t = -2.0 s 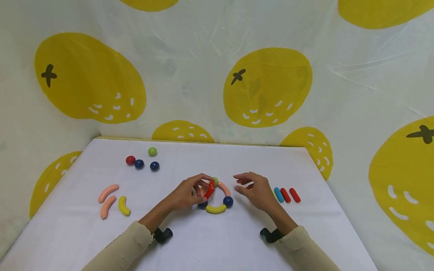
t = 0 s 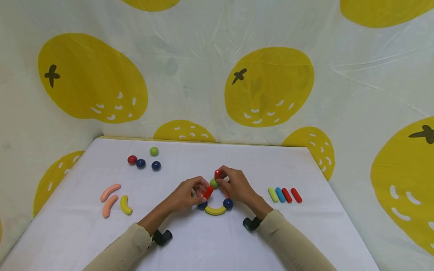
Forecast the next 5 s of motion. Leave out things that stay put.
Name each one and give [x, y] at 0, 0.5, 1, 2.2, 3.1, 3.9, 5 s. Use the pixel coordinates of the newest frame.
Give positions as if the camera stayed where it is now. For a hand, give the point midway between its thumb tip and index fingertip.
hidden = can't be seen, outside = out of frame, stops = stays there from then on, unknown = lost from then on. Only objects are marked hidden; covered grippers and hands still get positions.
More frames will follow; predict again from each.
red straight magnetic rod: [217, 175] [228, 175] [264, 181] [303, 196] stops
red straight magnetic rod: [209, 193] [209, 193] [209, 193] [209, 193] [209, 193] [207, 202] [256, 188]
left hand: [213, 195] [213, 195] [212, 195] [210, 199] [208, 202] stops
right hand: [220, 180] [232, 179] [271, 186] [308, 197] [220, 193] [210, 204] [258, 184]

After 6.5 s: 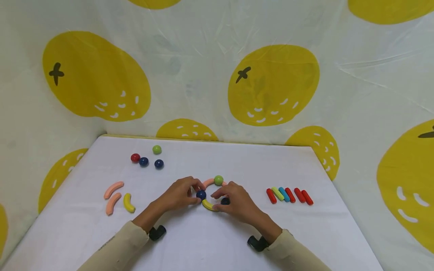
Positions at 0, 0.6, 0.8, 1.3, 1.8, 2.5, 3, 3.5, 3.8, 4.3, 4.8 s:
yellow curved magnetic rod: [210, 206] [210, 207] [212, 206] [217, 207] [219, 209] [213, 205] [210, 198] [207, 202] [207, 202] [197, 198] [170, 200]
pink curved magnetic rod: [207, 183] [209, 181] [209, 181] [208, 181] [207, 181] [211, 174] [212, 171] [213, 169] stops
dark blue ball: [201, 195] [200, 191] [200, 192] [200, 192] [199, 191] [199, 177] [201, 174] [201, 172] stops
dark blue ball: [225, 202] [226, 202] [227, 202] [227, 202] [233, 202] [227, 202] [223, 199] [219, 196] stops
left hand: [206, 197] [205, 194] [205, 193] [205, 193] [204, 193] [204, 178] [213, 198] [215, 205] [214, 205] [203, 198] [177, 201]
right hand: [216, 204] [214, 208] [215, 207] [218, 209] [231, 198] [229, 202] [224, 200] [223, 198] [223, 197] [224, 195] [226, 194]

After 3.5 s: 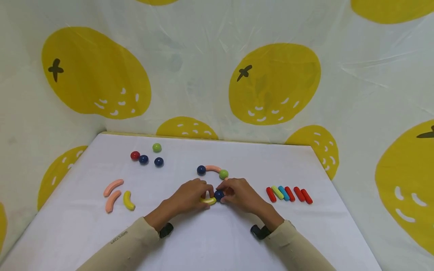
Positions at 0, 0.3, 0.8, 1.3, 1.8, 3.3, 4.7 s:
yellow curved magnetic rod: [207, 200] [207, 200] [197, 197] [170, 198] [139, 207] [100, 224] [100, 224]
pink curved magnetic rod: [213, 168] [213, 167] [215, 166] [215, 167] [217, 169] [224, 172] [225, 173]
dark blue ball: [201, 170] [202, 170] [203, 169] [203, 170] [205, 168] [217, 167] [219, 168]
dark blue ball: [219, 195] [219, 194] [218, 194] [218, 194] [210, 195] [202, 190] [169, 152]
light green ball: [224, 175] [224, 174] [225, 173] [225, 174] [224, 177] [227, 187] [226, 189]
left hand: [215, 204] [214, 204] [203, 197] [177, 200] [146, 207] [194, 193] [176, 152]

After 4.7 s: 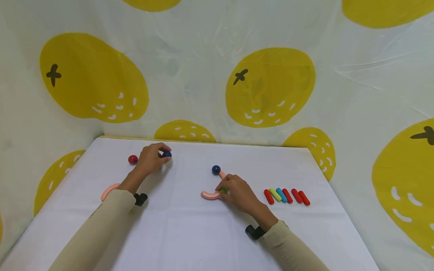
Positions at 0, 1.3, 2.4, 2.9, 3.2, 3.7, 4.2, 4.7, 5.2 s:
pink curved magnetic rod: [210, 196] [209, 194] [184, 188] [152, 189] [144, 195] [137, 198] [129, 201] stops
pink curved magnetic rod: [222, 175] [224, 176] hidden hidden hidden [221, 190] [221, 191] [218, 193] [217, 194]
dark blue ball: [216, 170] [219, 170] [226, 171] [225, 172] [224, 173] [227, 177] [229, 182] [228, 184] [227, 186]
light green ball: [224, 191] [220, 190] [217, 190] [215, 190] [213, 191] [211, 189] [209, 189] [205, 190] [198, 183]
left hand: [174, 155] [216, 196] [192, 191] [161, 189] [154, 190] [147, 193] [142, 195] [197, 190] [213, 193]
right hand: [221, 196] [223, 193] [222, 192] [221, 192] [221, 191] [222, 191] [227, 188] [225, 192] [224, 193]

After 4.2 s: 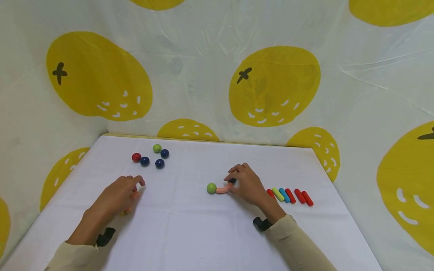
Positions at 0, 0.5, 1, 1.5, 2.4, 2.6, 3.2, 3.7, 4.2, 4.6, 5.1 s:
pink curved magnetic rod: [224, 190] [221, 192] [220, 193] [219, 192] [217, 191] [215, 189] [216, 189] [208, 186] [169, 193] [140, 203] [130, 208]
dark blue ball: [232, 181] [230, 184] [230, 185] [230, 185] [229, 184] [228, 184] [224, 186] [224, 186] [223, 185] [220, 185] [207, 178]
light green ball: [212, 188] [208, 189] [200, 182] [193, 175] [172, 157] stops
left hand: [145, 193] [199, 189] [215, 192] [201, 179] [177, 157] [189, 162] [223, 190] [217, 188] [179, 191] [148, 202] [137, 204]
right hand: [230, 187] [228, 191] [226, 193] [226, 192] [229, 188] [229, 187] [228, 187] [228, 187] [227, 187] [223, 187] [210, 179]

